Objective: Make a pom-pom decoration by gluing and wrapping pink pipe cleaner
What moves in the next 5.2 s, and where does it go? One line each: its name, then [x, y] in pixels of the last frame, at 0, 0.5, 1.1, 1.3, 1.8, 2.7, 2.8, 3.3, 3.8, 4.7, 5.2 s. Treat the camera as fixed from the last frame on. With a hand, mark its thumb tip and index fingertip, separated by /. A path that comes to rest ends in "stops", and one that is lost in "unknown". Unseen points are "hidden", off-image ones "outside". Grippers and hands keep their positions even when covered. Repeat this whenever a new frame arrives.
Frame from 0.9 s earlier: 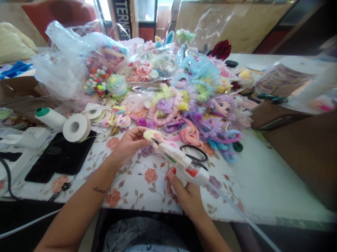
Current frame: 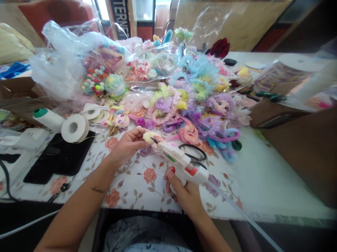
white hot glue gun: [182, 163] [182, 163] [184, 163] [185, 162] [185, 162] [183, 163] [185, 163] [185, 163] [183, 165] [254, 157] [287, 153]
left hand: [151, 143]/[149, 133] [151, 143]/[149, 133] [152, 144]/[149, 133] [149, 142]/[147, 131] [149, 142]/[147, 132] [151, 143]/[149, 133] [151, 143]/[149, 133] [150, 142]/[149, 132] [152, 142]/[150, 133] [149, 136]/[146, 129] [150, 139]/[148, 131]

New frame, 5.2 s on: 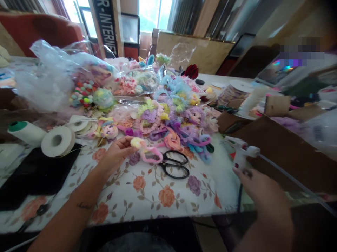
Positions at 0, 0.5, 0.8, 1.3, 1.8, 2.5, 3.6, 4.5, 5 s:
yellow pom-pom with pink pipe cleaner: [138, 143] [139, 148] [141, 149] stops
left hand: [138, 147]/[136, 140] [139, 153]/[139, 143] [140, 154]/[140, 144] [142, 155]/[141, 145] [144, 155]/[142, 145] [144, 155]/[143, 145] [145, 154]/[144, 148] stops
right hand: [233, 167]/[240, 175] [148, 145]/[146, 142] [147, 151]/[147, 150] [148, 151]/[145, 152] [149, 150]/[148, 152] [150, 150]/[147, 153] [148, 148]/[147, 153] [147, 151]/[144, 151] [146, 151]/[143, 153]

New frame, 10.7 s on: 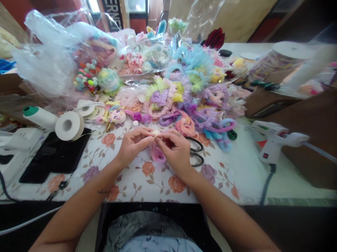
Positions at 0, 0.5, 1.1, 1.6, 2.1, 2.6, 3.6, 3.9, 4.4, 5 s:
yellow pom-pom with pink pipe cleaner: [155, 135] [155, 136] [155, 136] [151, 133] [154, 135] [154, 137] [154, 140] stops
left hand: [153, 139]/[154, 136] [152, 137]/[152, 132] [154, 139]/[152, 135] [149, 132]/[148, 129] [152, 134]/[152, 129] [153, 136]/[155, 134] [152, 139]/[149, 136] [154, 142]/[150, 139] [152, 136]/[151, 136] [154, 140]/[150, 139]
right hand: [158, 137]/[156, 138] [158, 138]/[155, 139] [157, 139]/[153, 142] [165, 135]/[163, 132] [154, 139]/[156, 135] [155, 143]/[156, 137] [154, 143]/[156, 136] [153, 144]/[155, 138] [153, 144]/[157, 138] [154, 144]/[154, 138]

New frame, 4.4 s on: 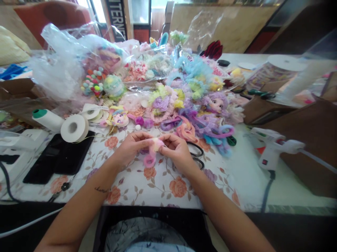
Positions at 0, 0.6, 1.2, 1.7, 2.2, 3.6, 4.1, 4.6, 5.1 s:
yellow pom-pom with pink pipe cleaner: [156, 145] [156, 146] [158, 143] [157, 146] [159, 144] [164, 132] [154, 139] [159, 139] [152, 138]
left hand: [154, 140]/[154, 140] [156, 144]/[152, 143] [155, 138]/[155, 139] [157, 146]/[155, 142] [153, 135]/[156, 136] [149, 132]/[149, 129] [155, 141]/[155, 133] [157, 141]/[154, 136] [154, 141]/[153, 132]
right hand: [155, 148]/[160, 142] [156, 147]/[156, 142] [158, 143]/[159, 140] [158, 145]/[157, 142] [159, 143]/[161, 139] [188, 133]/[187, 125] [157, 140]/[155, 131] [169, 139]/[165, 141] [148, 165]/[146, 159]

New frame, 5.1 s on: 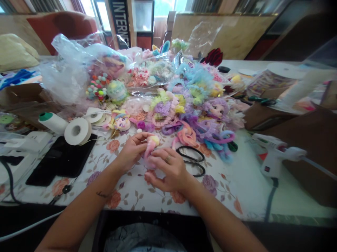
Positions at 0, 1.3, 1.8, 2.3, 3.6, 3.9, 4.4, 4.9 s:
yellow pom-pom with pink pipe cleaner: [153, 142] [156, 145] [146, 137] [135, 127] [145, 132] [144, 131] [141, 129] [145, 132]
black scissors: [186, 160] [186, 160] [184, 163] [206, 158] [170, 160] stops
left hand: [154, 145]/[154, 137] [156, 146]/[158, 139] [146, 136]/[148, 131] [136, 126]/[135, 122] [145, 134]/[144, 128] [144, 133]/[143, 128] [141, 130]/[140, 125] [145, 134]/[144, 128]
right hand: [148, 169]/[147, 163] [165, 142]/[165, 144] [188, 167]/[190, 164] [200, 164]/[207, 160] [174, 163]/[176, 174] [175, 163]/[175, 173] [177, 160]/[176, 173] [174, 162]/[174, 172]

